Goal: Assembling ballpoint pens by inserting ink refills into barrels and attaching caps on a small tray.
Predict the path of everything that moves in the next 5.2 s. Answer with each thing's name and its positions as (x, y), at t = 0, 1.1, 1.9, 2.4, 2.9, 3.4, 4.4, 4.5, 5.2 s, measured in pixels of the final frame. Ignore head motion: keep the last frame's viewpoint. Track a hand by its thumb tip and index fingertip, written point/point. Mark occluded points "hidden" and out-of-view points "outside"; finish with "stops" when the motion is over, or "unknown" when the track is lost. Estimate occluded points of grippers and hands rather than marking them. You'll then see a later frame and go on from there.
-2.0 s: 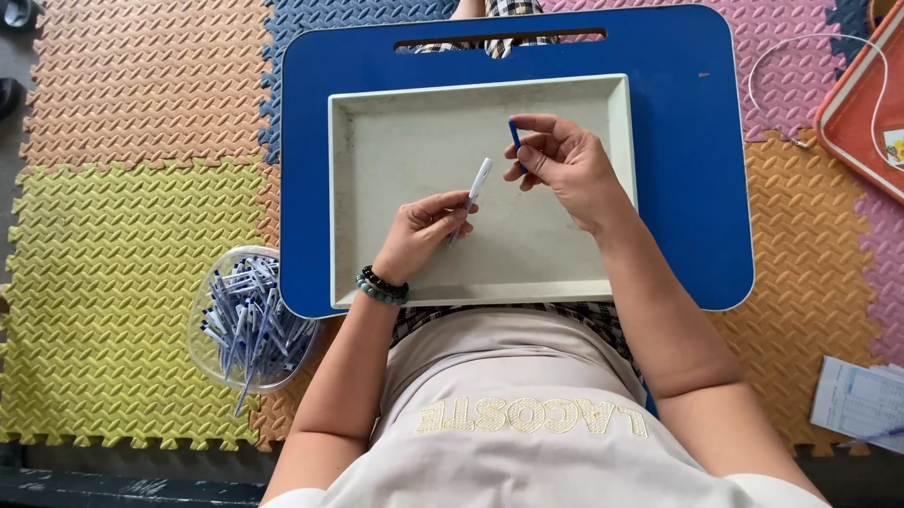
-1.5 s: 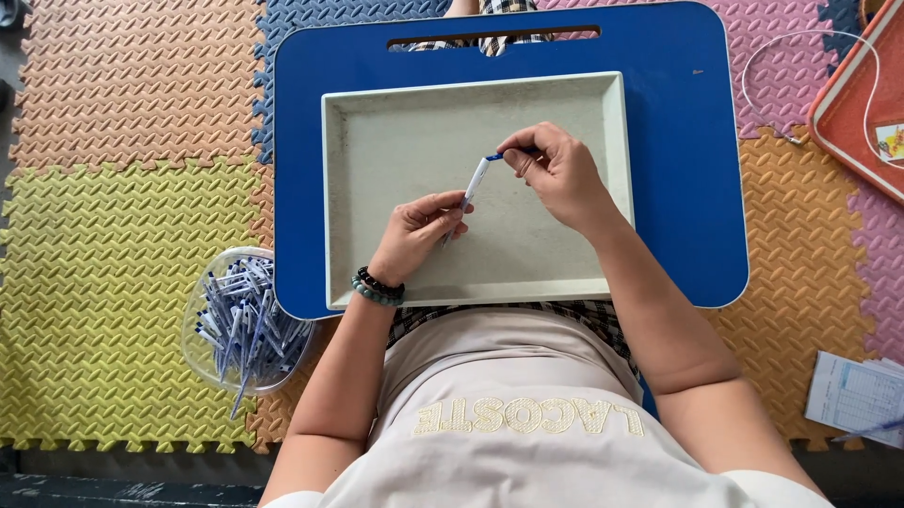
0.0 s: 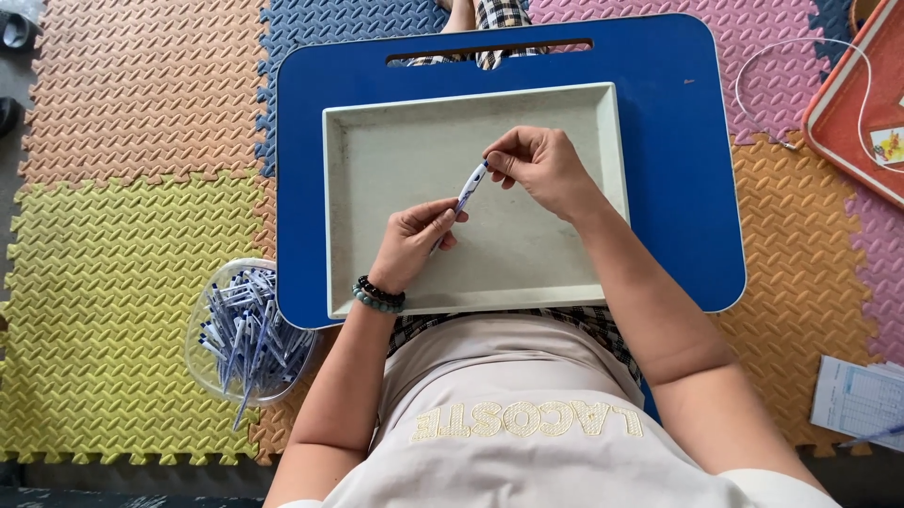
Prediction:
white and clear pen barrel: (460, 202) (462, 207) (459, 207) (458, 215) (456, 216) (459, 227) (246, 307) (246, 309) (413, 195)
blue pen plunger: (487, 162) (487, 168) (480, 167) (465, 163) (467, 168) (469, 176) hidden hidden (419, 161)
left hand: (450, 215)/(457, 201) (452, 218)/(458, 206) (451, 216)/(458, 199) (449, 201)/(465, 189) (451, 211)/(459, 196) (456, 224)/(463, 207) (266, 319)/(256, 310) (261, 314)/(253, 313) (456, 201)/(445, 183)
right hand: (488, 156)/(489, 157) (490, 164)/(489, 168) (488, 156)/(484, 174) (498, 160)/(486, 157) (484, 174)/(475, 165) (471, 184)/(466, 169) (483, 193)/(479, 180) (485, 194)/(480, 179) (456, 231)/(450, 214)

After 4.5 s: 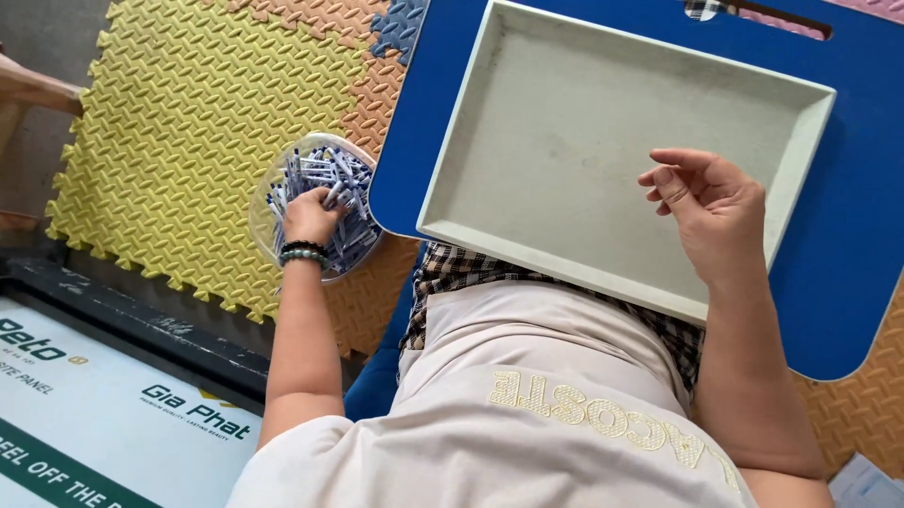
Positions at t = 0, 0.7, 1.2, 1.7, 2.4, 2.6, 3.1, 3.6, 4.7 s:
white and clear pen barrel: (331, 198) (581, 149) (579, 162) (605, 165) (609, 172) (609, 177) (595, 175) (611, 178) (599, 189)
blue pen plunger: hidden (617, 113) (608, 128) (643, 105) (633, 115) (634, 122) (635, 126) (660, 156) (627, 138)
white and clear pen barrel: hidden (615, 182) (635, 190) (734, 148) (690, 201) (672, 219) (628, 235) (626, 246) (665, 228)
left hand: (342, 207)/(335, 203) (629, 174)/(622, 148) (622, 172)/(621, 137) (611, 138)/(625, 127) (609, 177)/(622, 145) (608, 183)/(623, 151) (611, 182)/(633, 154) (624, 179)/(642, 169) (596, 188)/(610, 158)
right hand: (656, 177)/(658, 158) (611, 206)/(607, 184) (643, 207)/(630, 202) (741, 167)/(726, 159) (644, 175)/(654, 170) (635, 188)/(652, 182) (607, 249)/(629, 276) (613, 243)/(635, 282) (626, 201)/(640, 198)

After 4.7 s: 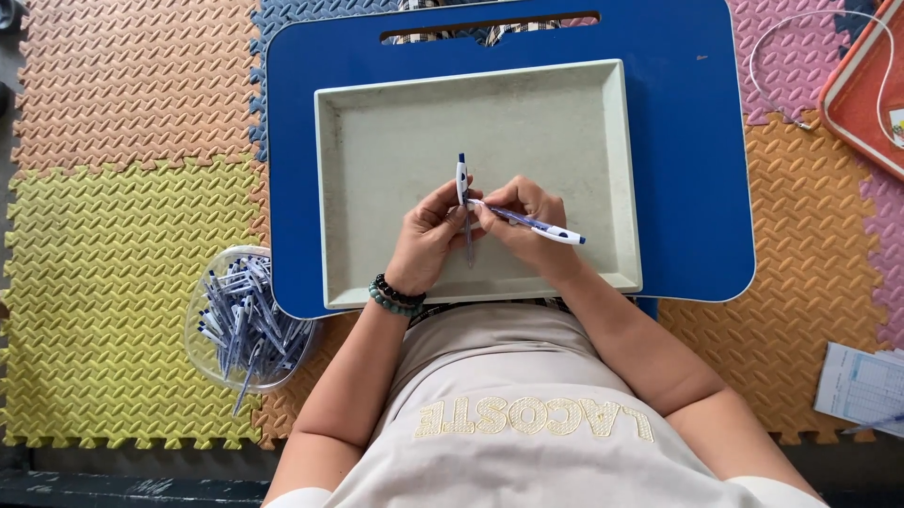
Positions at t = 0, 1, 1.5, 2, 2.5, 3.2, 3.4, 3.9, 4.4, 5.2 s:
white and clear pen barrel: (465, 206) (469, 210) (474, 220) (479, 227) (463, 218) (472, 234) (470, 230) (455, 197) (401, 131) (374, 132)
blue pen plunger: (460, 158) (466, 155) (484, 159) (535, 131) (511, 137) stops
white and clear pen barrel: (525, 222) (565, 141) (525, 126) (584, 88) (515, 136) (519, 226) stops
thin blue ink refill: hidden hidden hidden (495, 163) (466, 146) (494, 160) (512, 149) (513, 155) (592, 79) (628, 74)
left hand: (461, 207)/(463, 176) (463, 207)/(463, 176) (469, 216)/(473, 184) (478, 224)/(481, 183) (457, 205)/(457, 168) (470, 217)/(475, 179) (467, 209)/(481, 184) (457, 173)/(474, 181) (395, 146)/(395, 130) (488, 246)/(481, 211)
right hand: (482, 211)/(492, 204) (523, 136)/(520, 151) (479, 139)/(488, 152) (545, 97)/(545, 104) (528, 152)/(523, 141) (486, 172)/(481, 195) (511, 147)/(492, 161) (519, 150)/(506, 165) (577, 88)/(566, 93) (616, 73)/(607, 71)

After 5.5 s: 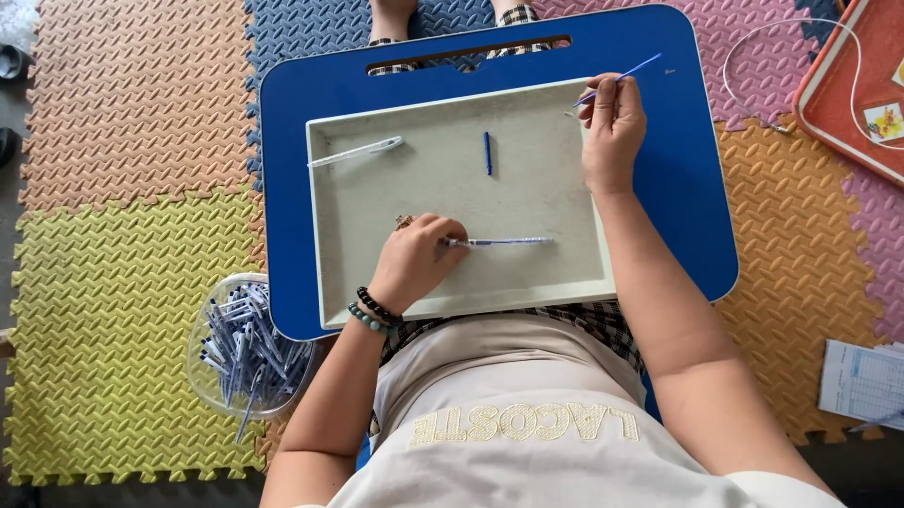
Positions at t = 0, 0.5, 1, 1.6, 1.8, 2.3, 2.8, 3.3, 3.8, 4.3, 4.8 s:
white and clear pen barrel: (497, 241) (428, 219) (456, 223) (457, 223) (456, 224) (456, 225) (455, 224) (455, 225) (453, 223) (458, 230) (456, 220)
thin blue ink refill: (616, 82) (616, 89) (502, 186) (496, 202) (496, 205) (499, 208) (503, 205) (499, 214) (512, 199) (522, 176) (516, 174)
left hand: (461, 250)/(462, 238) (402, 185)/(414, 166) (453, 219)/(440, 178) (457, 223)/(438, 177) (457, 225)/(439, 178) (451, 218)/(440, 179) (452, 219)/(439, 177) (454, 222)/(438, 180) (451, 221)/(444, 182) (456, 230)/(455, 190) (454, 221)/(450, 185)
right hand: (605, 81)/(586, 89) (568, 96)/(579, 92) (460, 201)/(468, 194) (456, 212)/(465, 205) (456, 215)/(465, 207) (458, 219)/(468, 211) (461, 216)/(472, 209) (457, 218)/(467, 212) (472, 199)/(480, 192) (500, 173)/(490, 167) (478, 194)/(486, 185)

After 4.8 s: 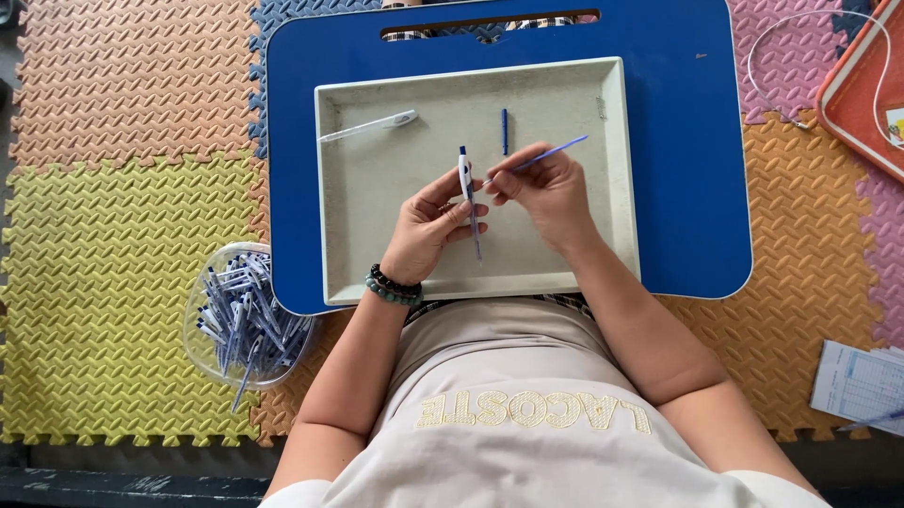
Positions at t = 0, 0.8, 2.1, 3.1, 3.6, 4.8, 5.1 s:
white and clear pen barrel: (470, 203) (471, 204) (483, 241) (465, 231) (441, 204) (390, 121) (383, 115)
thin blue ink refill: (537, 158) (518, 200) (585, 124) (524, 149) (557, 125) (642, 112) (549, 133)
blue pen plunger: hidden hidden (529, 138) (487, 160) stops
thin blue ink refill: hidden hidden (507, 181) (496, 150) (536, 119) (646, 77) (536, 137)
left hand: (467, 204)/(464, 165) (469, 206)/(461, 162) (483, 235)/(491, 195) (460, 213)/(472, 185) (433, 185)/(446, 172) (372, 132)/(376, 106) (377, 122)/(370, 103)
right hand: (496, 177)/(503, 168) (472, 197)/(485, 196) (549, 115)/(539, 121) (495, 146)/(495, 158) (530, 123)/(532, 124) (631, 91)/(620, 100) (537, 143)/(539, 166)

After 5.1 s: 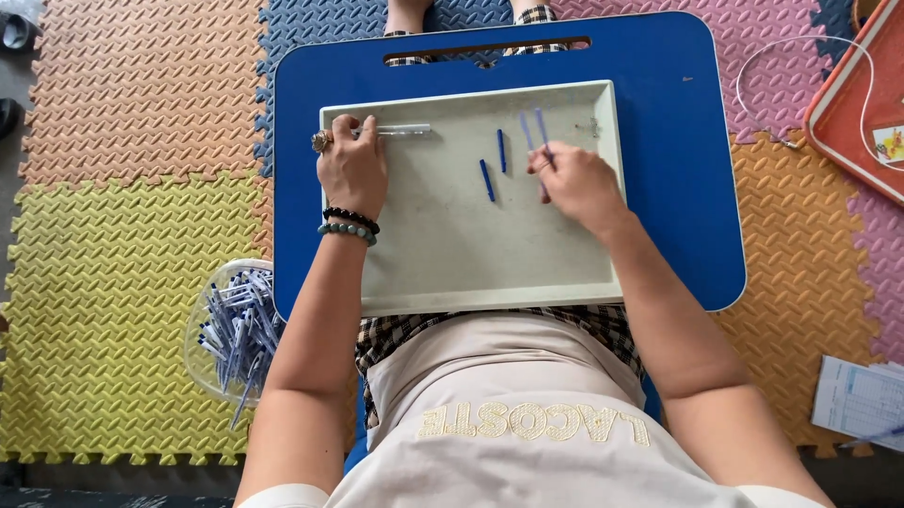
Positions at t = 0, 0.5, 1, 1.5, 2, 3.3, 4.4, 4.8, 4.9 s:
thin blue ink refill: (545, 145) (521, 176) (496, 134) (569, 138) (581, 148) (526, 189) (562, 159) (626, 138) (626, 135)
blue pen plunger: (487, 179) (487, 179) (502, 143) stops
thin blue ink refill: (533, 150) (467, 181) (475, 148) stops
white and clear pen barrel: hidden hidden hidden hidden (235, 244) (482, 193) (493, 208) (498, 230) (495, 227)
blue pen plunger: hidden hidden hidden hidden hidden (476, 140) (507, 159) (573, 124) (570, 135)
left hand: (379, 137)/(372, 119) (223, 218)/(203, 201) (265, 307)/(247, 304) (258, 308)/(249, 313) (215, 224)/(191, 193) (483, 195)/(477, 150) (492, 215)/(494, 174) (494, 237)/(511, 196) (493, 233)/(505, 181)
right hand: (534, 155)/(536, 178) (517, 180)/(516, 180) (491, 149)/(513, 136) (571, 152)/(557, 165) (545, 161)/(545, 153) (484, 189)/(496, 184) (507, 154)/(513, 162) (599, 108)/(587, 108) (591, 114)/(584, 118)

